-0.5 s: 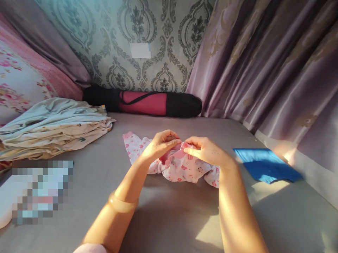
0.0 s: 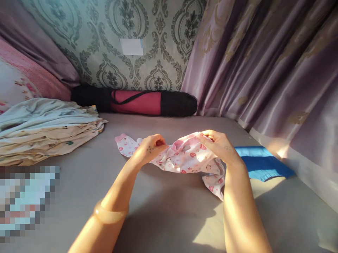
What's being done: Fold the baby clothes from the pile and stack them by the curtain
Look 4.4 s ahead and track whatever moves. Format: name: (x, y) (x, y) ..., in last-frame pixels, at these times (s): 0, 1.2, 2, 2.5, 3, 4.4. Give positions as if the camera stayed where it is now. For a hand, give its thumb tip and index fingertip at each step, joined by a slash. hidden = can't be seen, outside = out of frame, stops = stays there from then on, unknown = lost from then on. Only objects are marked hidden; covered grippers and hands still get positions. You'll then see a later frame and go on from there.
pink patterned baby shirt: (182, 157) (172, 181) hidden hidden (158, 150) hidden
left hand: (168, 147)/(166, 148) (140, 135)/(138, 132) (136, 97)/(136, 98) (139, 81)/(140, 90) (139, 85)/(146, 95) unknown
right hand: (198, 136)/(197, 137) (204, 139)/(197, 136) (218, 114)/(215, 111) (210, 105)/(212, 109) (205, 104)/(204, 110) (239, 134)/(222, 136)

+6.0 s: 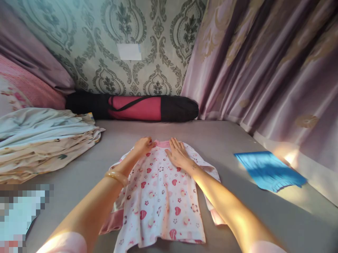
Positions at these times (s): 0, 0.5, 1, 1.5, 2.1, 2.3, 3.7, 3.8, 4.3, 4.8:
pink patterned baby shirt: (163, 186) (161, 185) (161, 185) (163, 182) (163, 181) (161, 180) (163, 178) stops
left hand: (155, 142)/(151, 145) (155, 142)/(151, 142) (169, 144)/(171, 144) (186, 152)/(187, 148) (189, 156)/(187, 148) (189, 157)/(187, 149) (181, 144)/(180, 143) (179, 145)/(177, 144) (174, 140)/(172, 140) (183, 150)/(180, 148)
right hand: (167, 149)/(170, 140) (165, 151)/(168, 141) (212, 163)/(222, 173) (231, 165)/(222, 161) (252, 160)/(246, 154) (246, 161)/(246, 163) (250, 160)/(248, 155) (250, 160)/(249, 155) (253, 159)/(249, 157) (254, 157)/(251, 153)

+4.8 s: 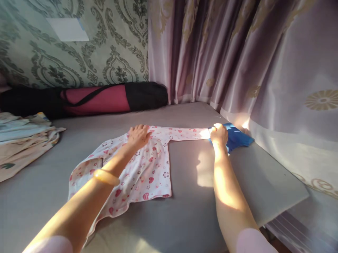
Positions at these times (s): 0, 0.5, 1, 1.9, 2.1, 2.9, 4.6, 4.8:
left hand: (150, 134)/(148, 133) (171, 195)/(167, 193) (187, 192)/(183, 190) (78, 176)/(67, 185) (83, 176)/(76, 180) (33, 168)/(44, 158) (37, 157)/(29, 162) (33, 159)/(24, 163)
right hand: (213, 129)/(212, 126) (175, 141)/(169, 139) (180, 139)/(172, 139) (157, 163)/(158, 150) (157, 163)/(156, 150) unknown

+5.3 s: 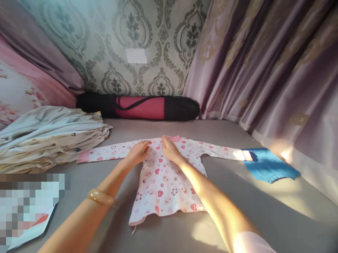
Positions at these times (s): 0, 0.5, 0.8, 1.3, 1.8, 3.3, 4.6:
left hand: (147, 147)/(152, 145) (162, 145)/(161, 139) (153, 144)/(152, 140) (144, 195)/(135, 205) (145, 186)/(136, 180) (132, 197)/(129, 196) (143, 157)/(141, 162)
right hand: (163, 142)/(160, 137) (178, 145)/(182, 137) (187, 141)/(186, 136) (207, 190)/(215, 196) (211, 193)/(206, 181) (212, 190)/(207, 191) (157, 165)/(152, 165)

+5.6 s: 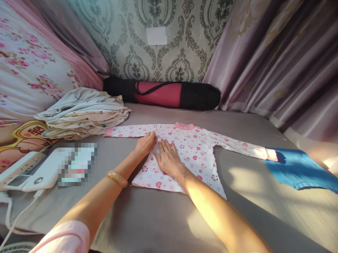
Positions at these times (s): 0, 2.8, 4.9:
pink patterned baby shirt: (180, 156) (181, 159) (188, 158)
left hand: (156, 138)/(155, 139) (171, 161)/(170, 158) (216, 143)/(210, 133)
right hand: (156, 154)/(159, 142) (270, 140)/(269, 142) (265, 114)/(255, 115)

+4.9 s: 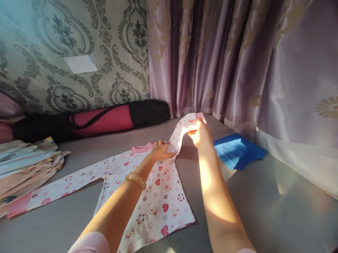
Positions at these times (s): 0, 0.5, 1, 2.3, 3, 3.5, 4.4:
left hand: (175, 154)/(169, 144) (166, 150)/(163, 143) (117, 148)/(132, 147) (119, 161)/(123, 153) (130, 160)/(135, 151) (135, 159)/(131, 152) (138, 156)/(131, 150)
right hand: (197, 117)/(191, 119) (188, 120)/(184, 122) (146, 141)/(144, 141) (158, 151)/(163, 143) (159, 152)/(164, 143) (139, 164)/(142, 153) (157, 152)/(159, 142)

